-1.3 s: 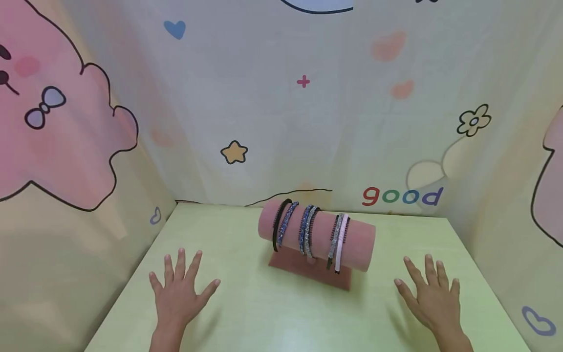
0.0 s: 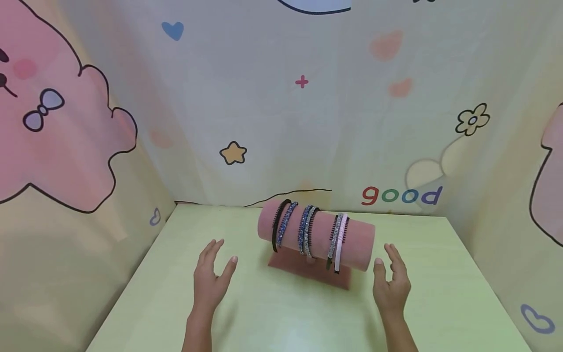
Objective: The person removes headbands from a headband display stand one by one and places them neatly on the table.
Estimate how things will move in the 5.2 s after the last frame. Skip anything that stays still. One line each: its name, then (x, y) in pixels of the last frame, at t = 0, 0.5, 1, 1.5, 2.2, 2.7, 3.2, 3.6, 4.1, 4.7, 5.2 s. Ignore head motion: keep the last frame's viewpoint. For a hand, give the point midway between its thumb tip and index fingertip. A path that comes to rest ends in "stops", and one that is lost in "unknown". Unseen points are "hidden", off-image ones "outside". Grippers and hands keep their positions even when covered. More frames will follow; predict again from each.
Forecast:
left hand: (236, 244) (249, 235) (259, 228) (268, 221) (276, 215) (282, 211) (287, 210) (286, 213) (284, 215) stops
right hand: (380, 246) (363, 233) (359, 221) stops

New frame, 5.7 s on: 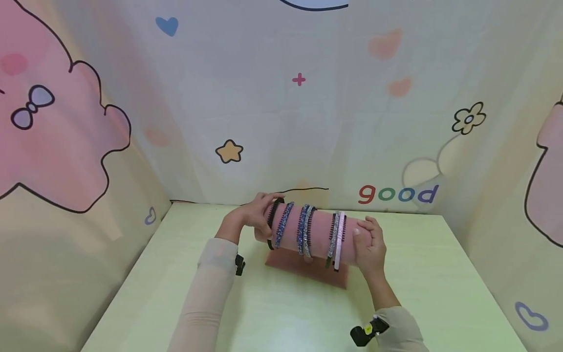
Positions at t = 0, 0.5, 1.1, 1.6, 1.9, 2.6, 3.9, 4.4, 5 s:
black toothed headband: (271, 220) (267, 219) (263, 220) (260, 220) (258, 220) (255, 220) (250, 228) (239, 234) (229, 242)
left hand: (280, 212) (278, 212) (273, 214) (272, 214) (270, 214) (267, 214) (259, 221) (246, 226) (239, 230)

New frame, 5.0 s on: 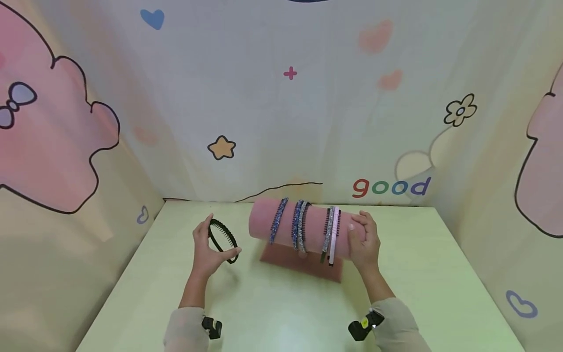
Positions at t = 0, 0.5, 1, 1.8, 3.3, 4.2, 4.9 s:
black toothed headband: (223, 240) (210, 249) (198, 259) (173, 261) (151, 271) stops
left hand: (233, 227) (217, 235) (202, 249) (182, 251) (162, 266) (167, 257) (191, 246)

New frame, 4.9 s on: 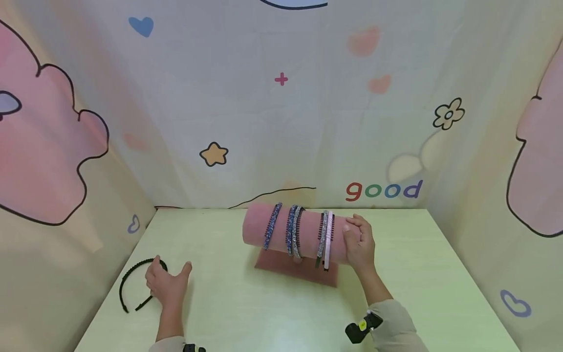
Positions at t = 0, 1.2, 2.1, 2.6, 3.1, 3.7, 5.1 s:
left hand: (183, 254) (217, 234) (242, 227) (248, 225) (258, 221) (266, 211) (280, 219)

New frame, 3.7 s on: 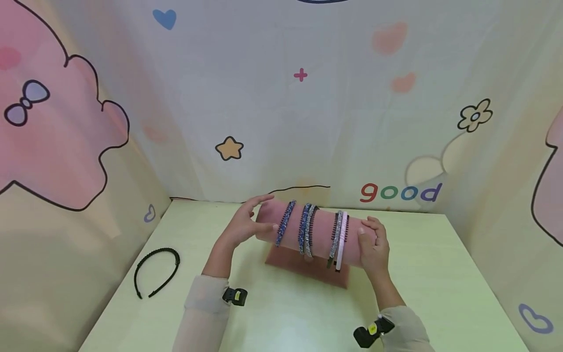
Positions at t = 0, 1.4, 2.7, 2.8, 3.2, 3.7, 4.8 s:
blue rhinestone headband: (284, 222) (284, 222) (278, 222) (277, 223) (273, 222) (268, 221) (266, 219)
left hand: (279, 208) (292, 217) (287, 219) (285, 219) (282, 218) (279, 217) (278, 214)

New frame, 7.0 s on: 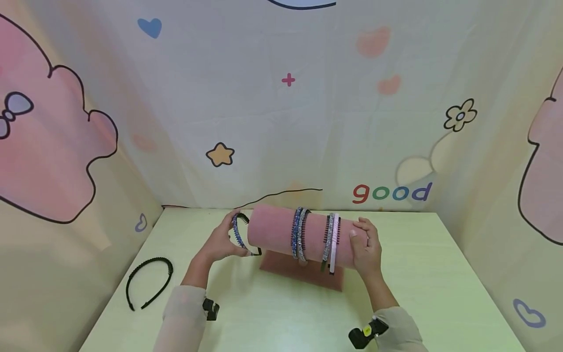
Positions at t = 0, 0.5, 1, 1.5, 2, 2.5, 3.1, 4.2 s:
blue rhinestone headband: (241, 234) (241, 244) (240, 253) (233, 259) (221, 265) (211, 268) (200, 268) (196, 275)
left hand: (251, 227) (248, 235) (247, 240) (241, 244) (231, 248) (219, 250) (209, 253) (206, 263)

